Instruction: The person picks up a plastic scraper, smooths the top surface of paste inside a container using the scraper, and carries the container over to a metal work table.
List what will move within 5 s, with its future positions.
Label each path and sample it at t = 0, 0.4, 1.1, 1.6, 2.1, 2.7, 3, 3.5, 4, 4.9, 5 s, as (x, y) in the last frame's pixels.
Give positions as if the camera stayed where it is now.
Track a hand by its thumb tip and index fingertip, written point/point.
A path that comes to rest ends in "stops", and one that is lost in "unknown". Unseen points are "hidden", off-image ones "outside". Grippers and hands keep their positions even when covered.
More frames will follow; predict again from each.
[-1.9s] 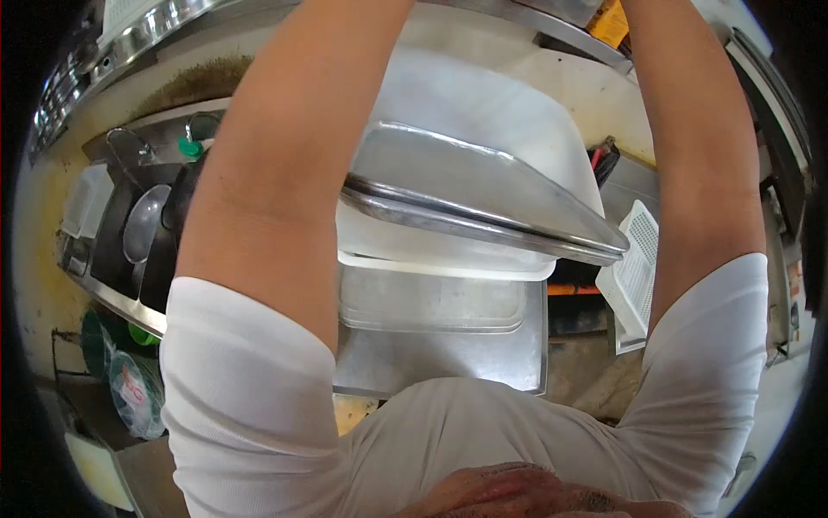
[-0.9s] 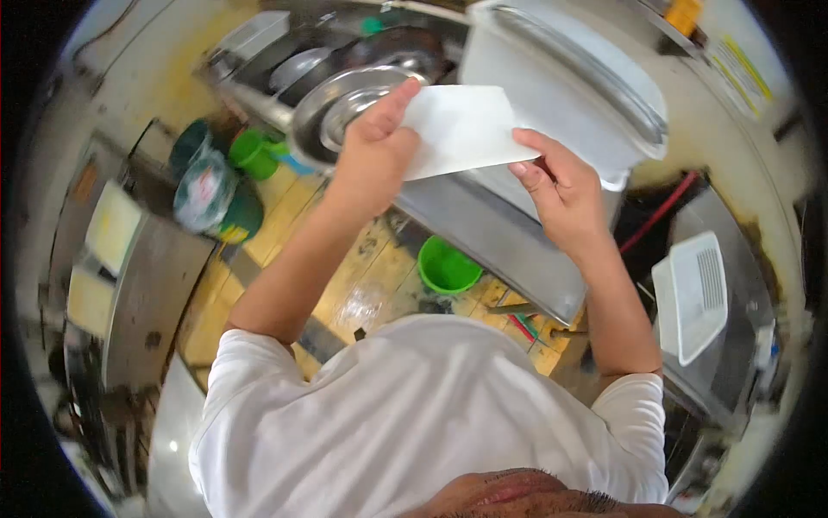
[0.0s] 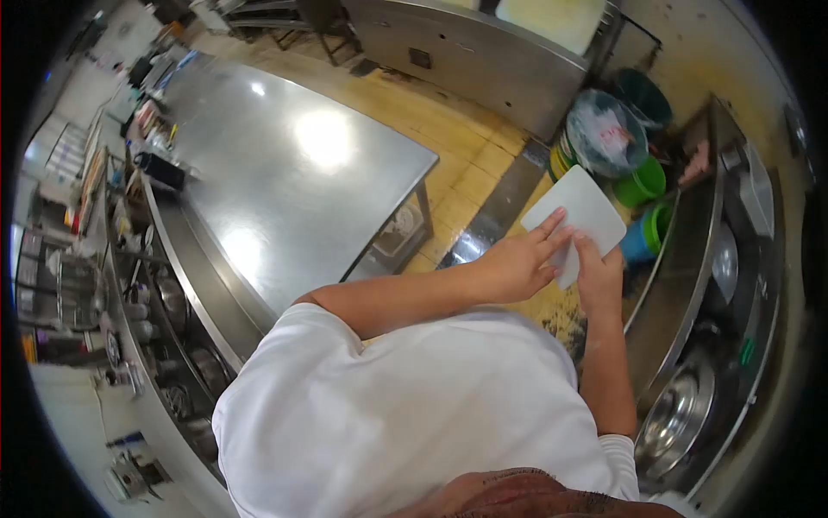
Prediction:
white plastic scraper: (576, 218) (549, 100) (467, 38) (410, 14) (335, 3) outside outside (247, 11) (234, 7) (227, 1) outside
left hand: (552, 269)/(567, 224) (556, 148)/(551, 116) (421, 33)/(410, 34) (391, 28)/(381, 32) (351, 60)/(350, 71) (291, 12)/(287, 17) (269, 42)/(264, 51) (242, 36)/(240, 42) (231, 7)/(230, 9) (211, 10)/(212, 11) (214, 7)/(214, 7)
right hand: (582, 229)/(577, 217) (559, 112)/(551, 110) (471, 34)/(476, 39) (418, 11)/(417, 14) outside/(340, 1) outside outside (249, 6)/(251, 9) (237, 4)/(238, 6) (227, 0)/(229, 1) outside

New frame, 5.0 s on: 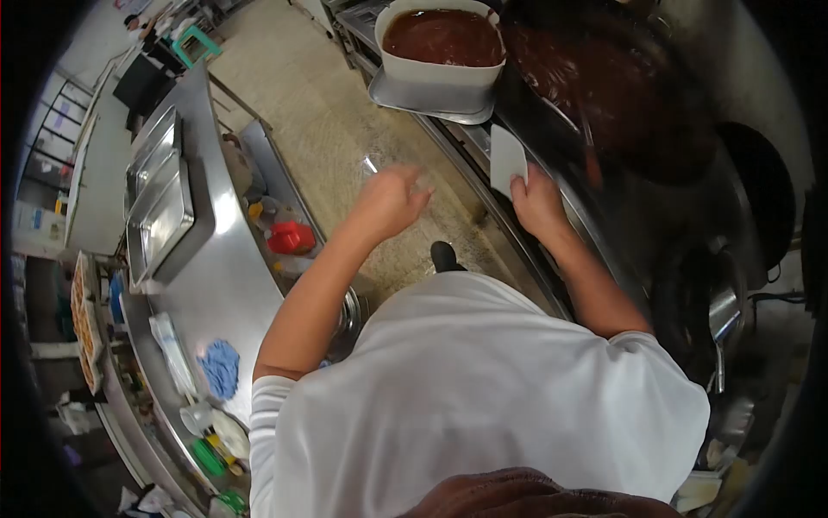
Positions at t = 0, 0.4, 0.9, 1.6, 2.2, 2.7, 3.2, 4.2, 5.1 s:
white plastic scraper: (508, 162) (509, 78) (491, 51) (467, 16) hidden hidden hidden (475, 15) hidden
white plastic tub of brown paste: (441, 48) (443, 49) (456, 58) (454, 55) (454, 65) (452, 72) (449, 78) (452, 74) hidden
flat metal tray: (432, 93) (432, 93) (432, 93) (432, 93) (432, 93) (432, 93) (432, 93) (403, 91) hidden
left hand: (429, 186)/(419, 161) (428, 81)/(426, 63) (411, 69)/(405, 70) (409, 70)/(406, 72) (394, 65)/(388, 67) unknown
right hand: (512, 176)/(512, 165) (501, 100)/(518, 79) (488, 65)/(503, 47) (469, 18)/(476, 12) outside unknown

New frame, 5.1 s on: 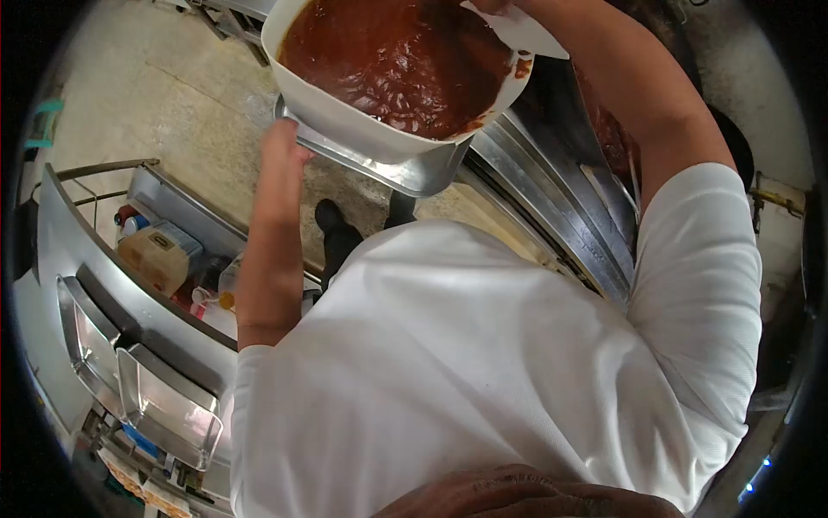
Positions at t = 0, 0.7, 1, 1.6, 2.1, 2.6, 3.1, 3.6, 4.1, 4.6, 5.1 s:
white plastic scraper: hidden (505, 59) (478, 46) (483, 13) (529, 79) (495, 90) (481, 102) (447, 118) (364, 125) (361, 124) (346, 147)
white plastic tub of brown paste: hidden (382, 62) (397, 53) (403, 46) (405, 45) (406, 44) (401, 47) (392, 56) (361, 53) (361, 45) (353, 55)
flat metal tray: hidden (374, 135) (378, 130) (382, 126) (385, 119) (387, 118) (380, 123) (374, 132) (377, 128) (363, 118) (367, 130)

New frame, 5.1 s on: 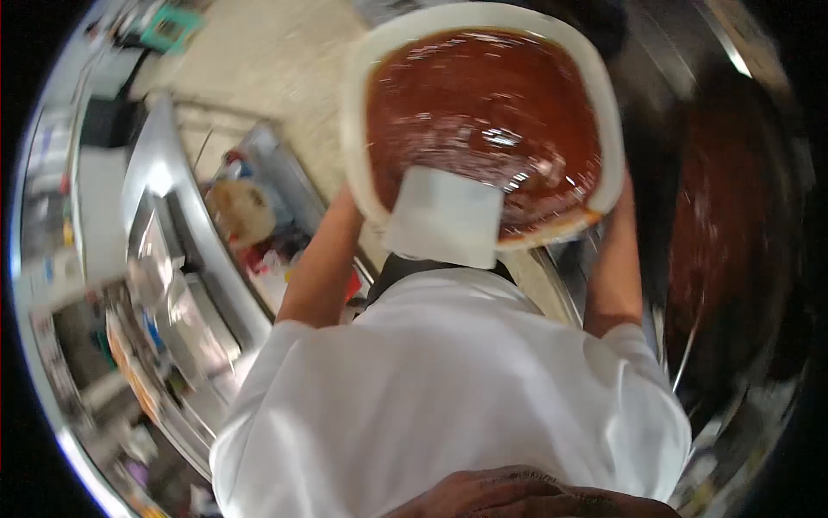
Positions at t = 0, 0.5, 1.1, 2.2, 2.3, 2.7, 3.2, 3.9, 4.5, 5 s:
white plastic scraper: (446, 218) (454, 214) (382, 214) (226, 157) (221, 150) (199, 154) (157, 195) (101, 163) (112, 172) (135, 184)
white plastic tub of brown paste: (483, 129) (491, 129) (428, 120) (243, 101) (237, 101) (218, 113) (177, 145) (151, 153) stops
flat metal tray: (472, 207) (471, 189) (413, 182) (264, 132) (256, 129) (241, 130) (209, 150) (200, 144) stops
left hand: (391, 137)/(399, 137) (383, 136)/(389, 140) (315, 138)/(323, 146) (182, 155)/(190, 152) (179, 156)/(186, 152) (152, 168)/(156, 177) (125, 200)/(137, 205) (107, 158)/(109, 165) (145, 123)/(145, 130) (148, 168)/(153, 176)

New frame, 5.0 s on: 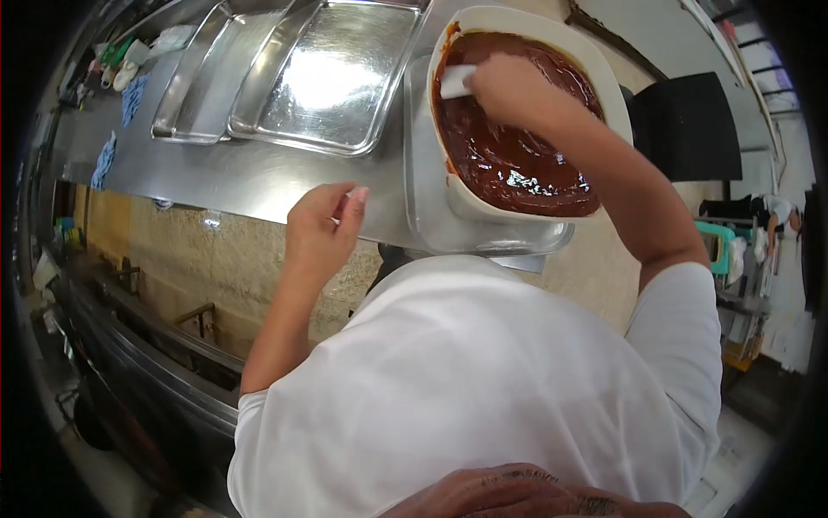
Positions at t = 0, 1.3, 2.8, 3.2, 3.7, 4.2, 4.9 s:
white plastic scraper: (461, 82) (477, 30) (446, 85) (452, 103) (495, 114) (523, 119) (549, 150)
left hand: (366, 193)/(355, 184) (504, 217)/(495, 176) (505, 217)/(497, 177) (487, 225)/(472, 192) (488, 184)/(466, 156) (497, 183)/(442, 143) (551, 212)/(485, 132)
right hand: (489, 88)/(483, 86) (505, 37)/(502, 37) (435, 71)/(436, 64) (461, 94)/(467, 88) (499, 111)/(499, 98) (528, 116)/(520, 107) (543, 135)/(544, 122)

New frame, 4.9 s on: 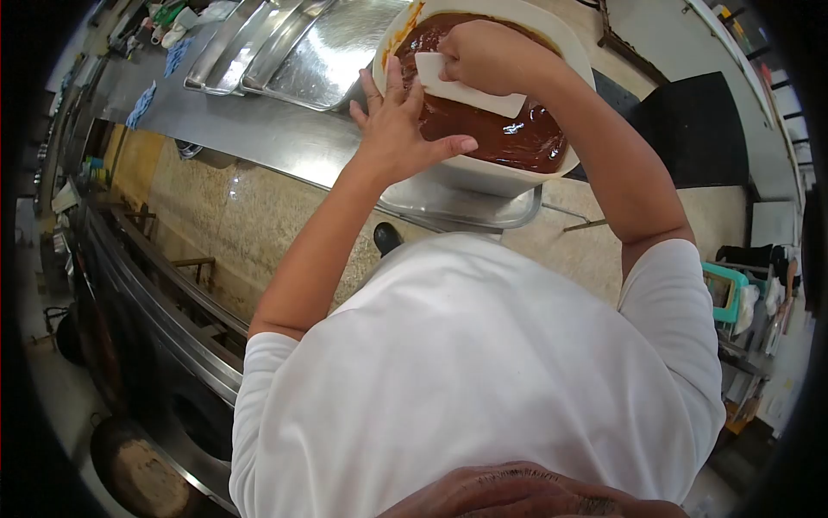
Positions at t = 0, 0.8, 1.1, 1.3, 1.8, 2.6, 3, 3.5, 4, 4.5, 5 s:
white plastic scraper: (463, 87) (407, 57) (452, 121) (498, 71) (491, 112) (490, 100) (543, 39) (450, 16) (422, 34) (451, 83) (410, 97)
left hand: (472, 151)/(415, 80) (441, 151)/(382, 99) (441, 152)/(383, 98) (442, 155)/(384, 99) (455, 151)/(422, 101) (451, 149)/(436, 98) (431, 149)/(435, 111) (427, 147)/(430, 112) (438, 137)/(425, 89) (439, 139)/(391, 81) (435, 138)/(381, 81)
right hand: (450, 69)/(459, 63) (422, 65)/(426, 63) (479, 135)/(477, 132) (527, 76)/(520, 67) (505, 120)/(511, 119) (502, 106)/(508, 106) (535, 30)/(547, 36) (449, 16)/(460, 20) (426, 34)/(432, 33) (476, 92)/(468, 84) (430, 101)/(420, 95)

